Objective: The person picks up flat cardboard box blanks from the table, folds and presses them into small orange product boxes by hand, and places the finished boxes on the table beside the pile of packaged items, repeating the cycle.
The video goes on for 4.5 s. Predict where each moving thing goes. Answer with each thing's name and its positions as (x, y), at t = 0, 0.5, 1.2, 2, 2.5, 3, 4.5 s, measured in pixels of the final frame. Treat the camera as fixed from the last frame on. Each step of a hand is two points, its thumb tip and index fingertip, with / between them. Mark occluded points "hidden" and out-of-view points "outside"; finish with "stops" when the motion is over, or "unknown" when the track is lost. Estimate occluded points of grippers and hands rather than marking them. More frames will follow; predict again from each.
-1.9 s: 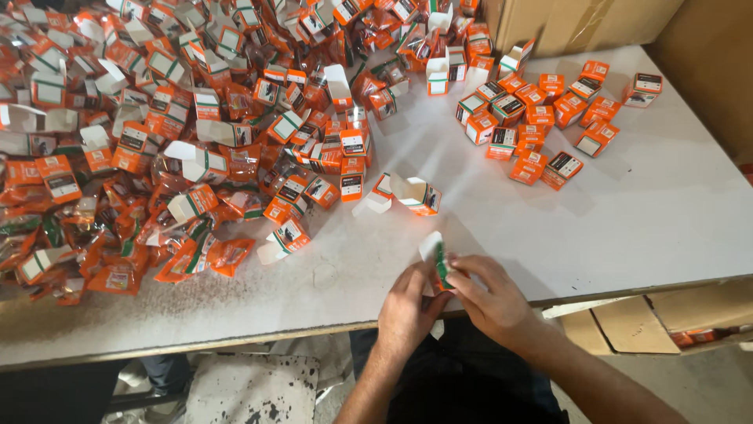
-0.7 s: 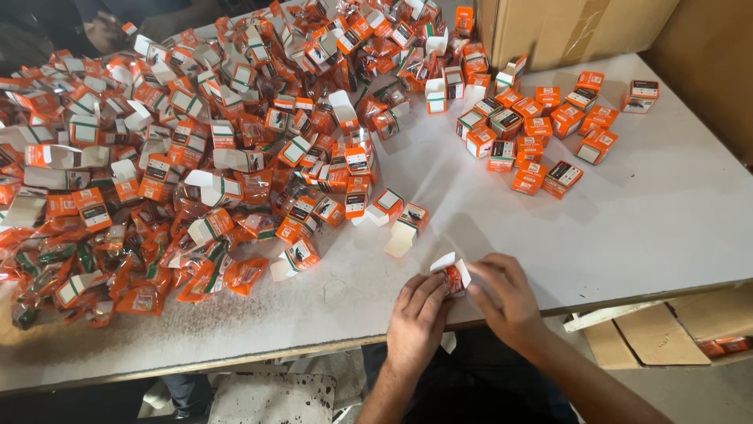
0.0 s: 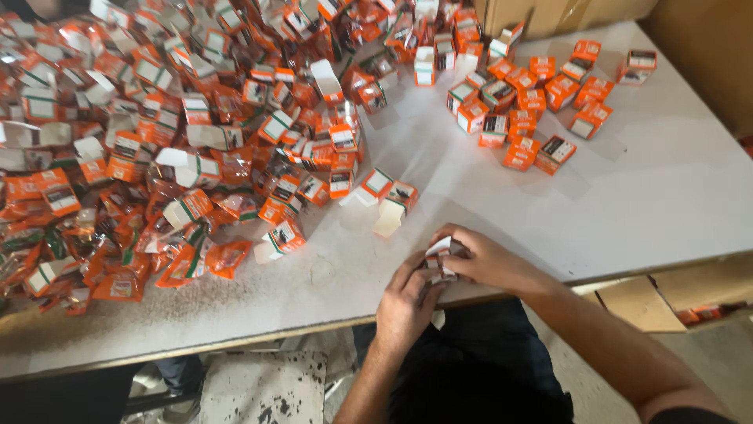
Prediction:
small orange product box: (440, 261) (437, 269) (507, 186) (540, 171) stops
small orange product box: (399, 200) (399, 200) (399, 200) (399, 200) (420, 245) (437, 280) (426, 264)
orange and green plastic packet: (228, 257) (228, 257) (228, 257) (485, 251) (516, 250) (461, 272) (431, 268)
left hand: (441, 289)/(437, 272) (440, 285)/(416, 272) (261, 258)/(234, 253) (469, 301)/(484, 270) (398, 208)/(401, 201) (419, 271)/(409, 273) (442, 282)/(427, 248)
right hand: (444, 265)/(435, 250) (446, 279)/(439, 266) (511, 227)/(508, 200) (506, 251)/(494, 217) (522, 227)/(506, 232) (443, 270)/(443, 251) (437, 261)/(432, 239)

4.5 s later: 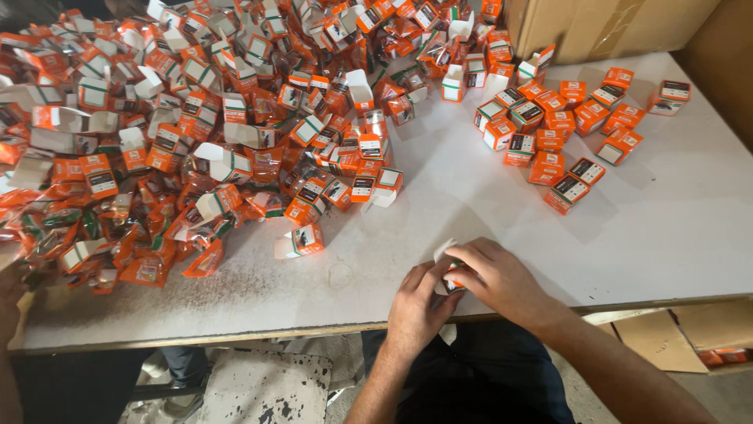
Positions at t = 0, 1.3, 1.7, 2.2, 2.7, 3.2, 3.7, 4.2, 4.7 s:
small orange product box: (448, 276) (452, 272) (457, 283) (455, 280) (523, 198) (528, 187) stops
small orange product box: (387, 185) (387, 185) (387, 185) (387, 185) (387, 185) (387, 185) (387, 185) (414, 226) (440, 266)
orange and green plastic packet: (205, 259) (205, 259) (205, 259) (205, 259) (213, 252) (374, 290) (479, 297) (483, 277) (475, 280)
left hand: (460, 296)/(447, 260) (449, 296)/(450, 277) (451, 297)/(438, 283) (453, 295)/(439, 279) (230, 248)/(200, 244) (383, 297)/(380, 290) (443, 290)/(437, 246) (440, 277)/(444, 262) (426, 296)/(431, 276)
right hand: (456, 274)/(453, 252) (463, 284)/(456, 266) (463, 303)/(454, 274) (460, 293)/(452, 280) (514, 255)/(516, 227) (421, 344)/(415, 292) (467, 297)/(468, 285) (464, 287)/(470, 260) (458, 272)/(456, 263)

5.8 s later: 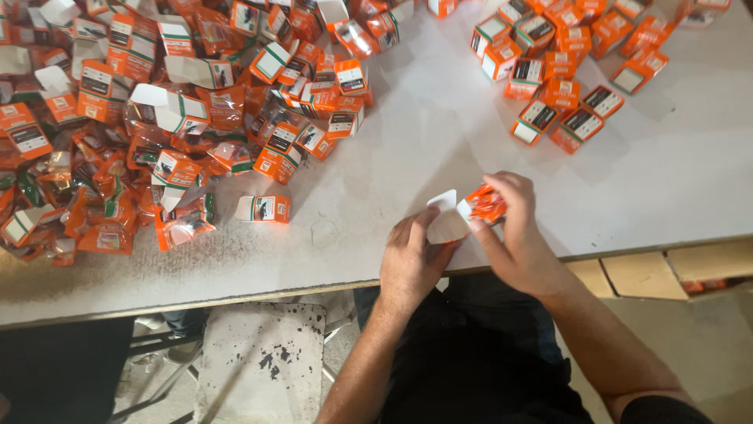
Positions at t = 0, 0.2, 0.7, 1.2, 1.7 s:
orange and green plastic packet: (486, 204) (440, 221) (452, 231) (450, 224) hidden
left hand: (456, 245)/(433, 213) (452, 247)/(431, 206) (454, 251)/(443, 216) (446, 242)/(446, 224) (453, 253)/(441, 235)
right hand: (471, 223)/(486, 183) (441, 236)/(444, 214) (459, 237)/(457, 216) (465, 235)/(467, 199) (459, 238)/(460, 210)

